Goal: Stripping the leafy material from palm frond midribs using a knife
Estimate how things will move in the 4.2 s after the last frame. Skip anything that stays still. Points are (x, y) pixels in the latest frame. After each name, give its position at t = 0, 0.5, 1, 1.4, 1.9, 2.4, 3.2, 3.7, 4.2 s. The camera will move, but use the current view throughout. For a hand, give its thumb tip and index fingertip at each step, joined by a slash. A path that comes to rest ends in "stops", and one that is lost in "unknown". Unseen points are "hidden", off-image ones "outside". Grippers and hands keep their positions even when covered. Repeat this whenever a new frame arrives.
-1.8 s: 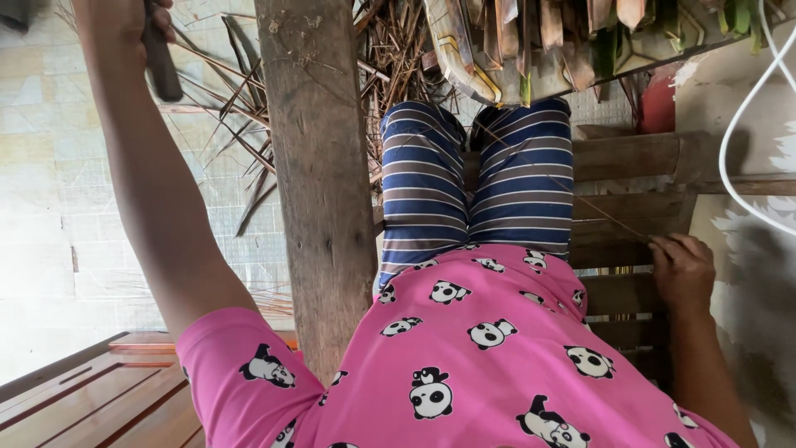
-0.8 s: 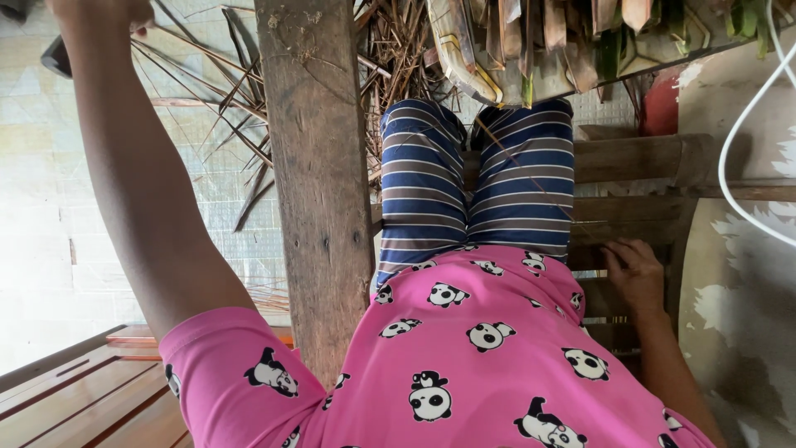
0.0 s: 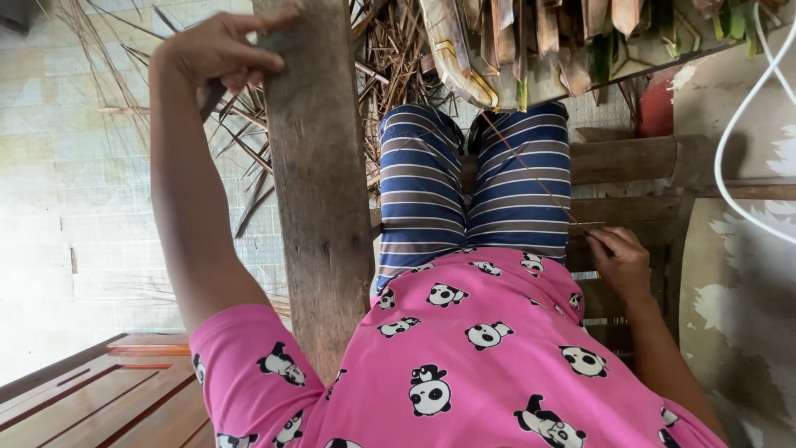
knife with dark handle: (214, 90) (214, 63) (349, 121) (348, 136) (352, 129) (344, 125) (352, 170) (343, 166) (301, 109)
thin palm midrib: (525, 168) (509, 158) (411, 92) (418, 86) (372, 68) (371, 56) (523, 107) (513, 109) (487, 55)
left hand: (275, 69)/(294, 20) (249, 21)/(246, 17) (376, 94)/(371, 104) (373, 104)/(383, 95) (382, 115)/(382, 110) (365, 105)/(369, 108) (375, 179)/(389, 179) (371, 176)/(386, 173) (287, 69)/(301, 70)
right hand: (588, 237)/(589, 229) (571, 230)/(570, 224) (489, 200)/(486, 190) (437, 190)/(434, 177) (389, 155)/(390, 145) (403, 127)/(390, 117) (404, 150)/(393, 149) (420, 145)/(404, 147) (426, 39)/(424, 36)

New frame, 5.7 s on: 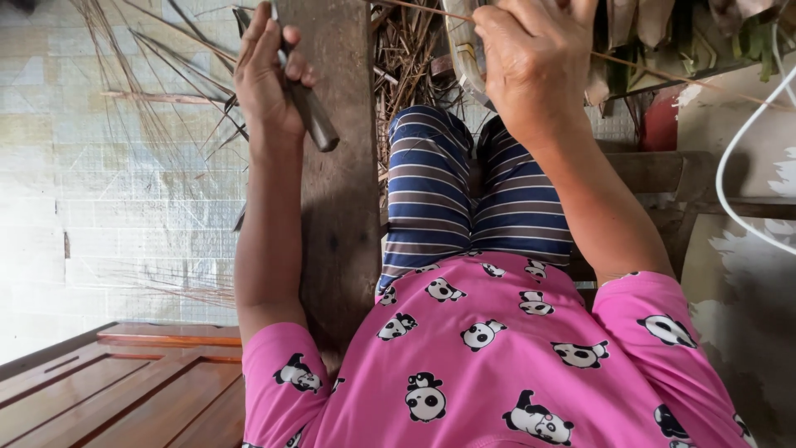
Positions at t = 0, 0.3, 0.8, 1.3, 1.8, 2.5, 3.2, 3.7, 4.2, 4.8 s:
knife with dark handle: (291, 75) (345, 86) (338, 87) (318, 81) (321, 91) (357, 93) (368, 95) (315, 90) (367, 93) (301, 89)
thin palm midrib: (560, 44) (546, 51) (529, 65) (526, 65) (532, 58) (525, 72) (524, 71) (537, 77) stops
left hand: (271, 27)/(264, 3) (345, 46)/(352, 16) (336, 39)/(346, 18) (311, 30)/outside (316, 34)/outside (360, 50)/(366, 41) (374, 62)/(383, 52) (311, 32)/(315, 23) (372, 58)/(383, 48) (291, 34)/(297, 16)
right hand: (473, 13)/(478, 19) (453, 11)/(457, 39) (439, 42)/(443, 48) (441, 41)/(445, 58) (457, 32)/(461, 50) (440, 52)/(440, 61) (446, 38)/(444, 58) (451, 49)/(453, 59) (440, 49)/(442, 59) (458, 53)/(458, 62)

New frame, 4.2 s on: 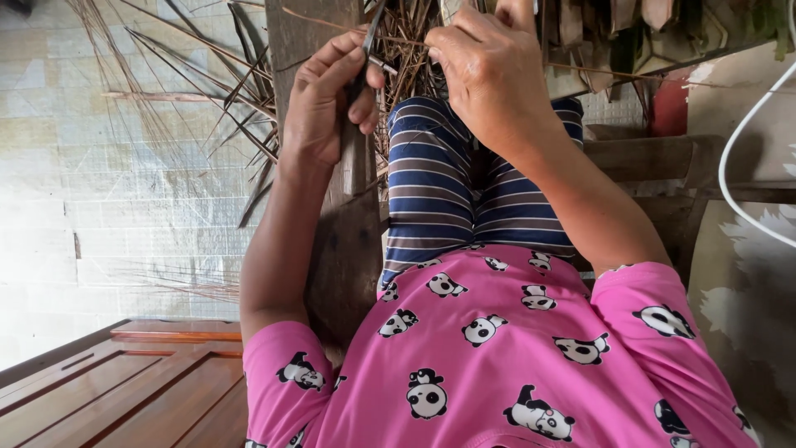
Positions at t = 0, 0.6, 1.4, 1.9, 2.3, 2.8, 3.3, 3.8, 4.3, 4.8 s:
knife with dark handle: (358, 87) (292, 85) (351, 85) (276, 83) (364, 95) (300, 86) (361, 96) (300, 86) (365, 102) (337, 97)
thin palm midrib: (522, 61) (529, 61) (525, 60) (544, 48) (517, 59) (528, 60) (517, 59) (526, 59) (517, 55) (525, 68)
left hand: (361, 52)/(373, 40) (278, 29)/(284, 10) (349, 45)/(355, 41) (254, 31)/(262, 16) (369, 56)/(380, 43) (286, 23)/(290, 15) (366, 55)/(376, 36) (278, 30)/(282, 8) (376, 64)/(390, 41) (338, 49)/(343, 38)
right hand: (431, 40)/(433, 50) (450, 42)/(451, 52) (433, 42)/(433, 51) (466, 30)/(471, 37) (434, 38)/(435, 52) (441, 37)/(444, 47) (430, 37)/(431, 50) (440, 37)/(436, 49) (440, 40)/(439, 41) (444, 53)/(440, 56)

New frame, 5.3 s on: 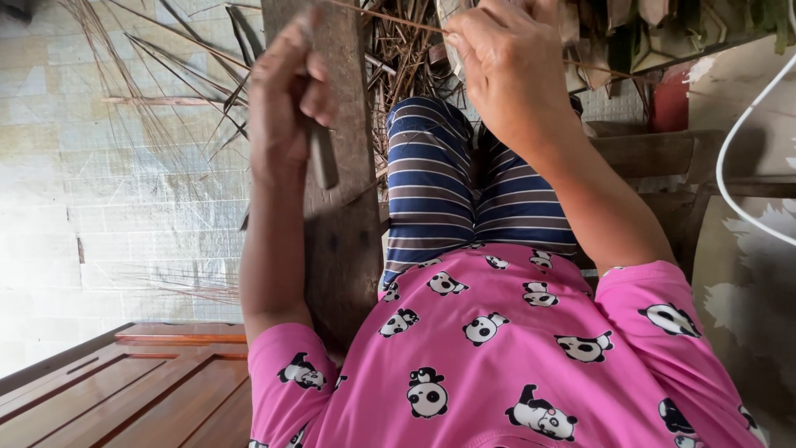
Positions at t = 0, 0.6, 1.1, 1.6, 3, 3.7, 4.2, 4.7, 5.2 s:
knife with dark handle: (313, 100) (338, 102) (313, 104) (328, 103) (293, 88) (333, 81) (157, 63) (120, 250) (240, 319)
thin palm midrib: (529, 51) (520, 63) (531, 53) (528, 64) (535, 49) (563, 55) (414, 23) (37, 198) hidden
left hand: (302, 37)/(322, 17) (336, 53)/(342, 39) (303, 41)/(317, 21) (318, 43)/(332, 28) (269, 33)/(281, 15) (355, 79)/(342, 56) (163, 46)/(161, 46) (87, 226)/(102, 231) (227, 301)/(212, 294)
right hand: (451, 34)/(449, 34) (442, 46)/(432, 56) (451, 35)/(447, 40) (445, 47)/(442, 54) (450, 30)/(448, 33) (420, 58)/(420, 58) (455, 27)/(457, 24) unknown

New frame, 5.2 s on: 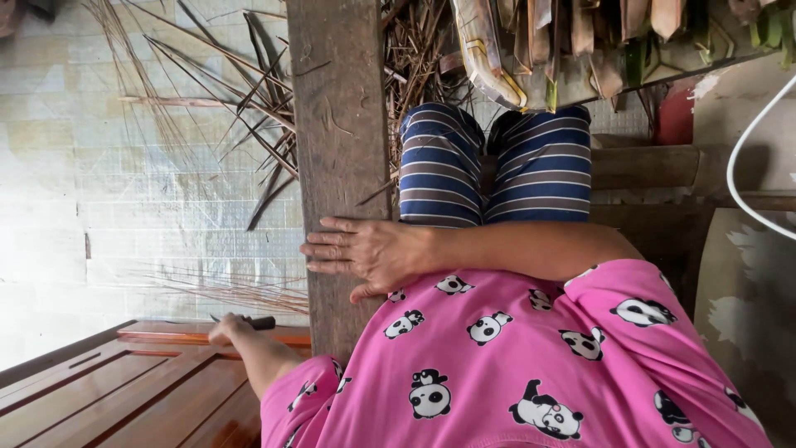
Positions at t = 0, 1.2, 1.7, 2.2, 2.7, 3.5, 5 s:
knife with dark handle: (244, 324) (265, 334) (254, 288) (209, 159) (308, 65) (307, 77) (289, 75)
left hand: (231, 305)/(217, 297) (260, 307)/(261, 304) (252, 264)/(255, 261) (186, 123)/(210, 116) (294, 27)/(313, 29) (276, 36)/(311, 31) (259, 40)/(278, 27)
right hand: (350, 303)/(307, 264) (285, 145)/(272, 87) (270, 42)/outside outside (354, 47)/(359, 66) (381, 14)/outside outside

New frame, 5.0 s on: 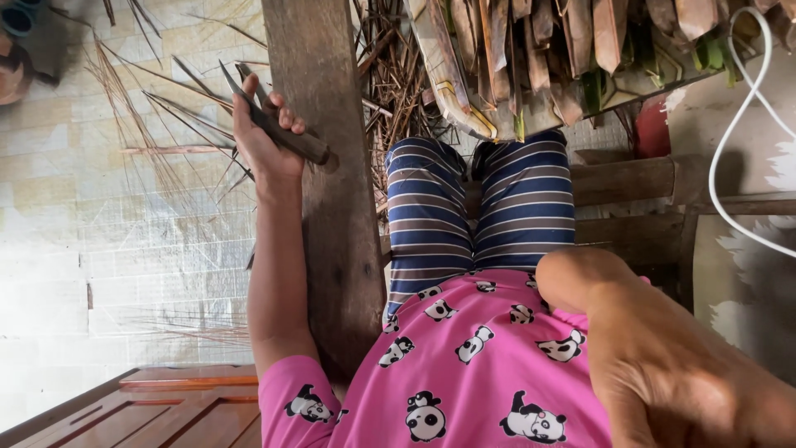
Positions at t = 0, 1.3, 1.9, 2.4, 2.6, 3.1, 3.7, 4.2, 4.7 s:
knife with dark handle: (267, 122) (391, 100) (387, 112) (396, 109) (404, 119) (381, 112) (369, 112) (364, 110) (359, 109)
dried brown palm leaflet: (483, 50) (483, 50) (480, 53) (473, 65) (447, 81) (402, 90) (360, 72) (351, 67) (335, 63)
left hand: (238, 95)/(255, 82) (412, 78)/(418, 77) (411, 94)/(413, 96) (415, 80)/(434, 86) (423, 80)/(449, 100) (417, 93)/(412, 100) (397, 85)/(387, 99) (388, 81)/(379, 95) (383, 82)/(374, 98)
right hand: outside/(753, 443) (490, 109)/(510, 86) (487, 95)/(494, 115) (478, 120)/(488, 143) (445, 160)/(452, 176) (421, 174)/(426, 175) (422, 150)/(420, 145) (411, 134)/(416, 107) (408, 133)/(407, 106)

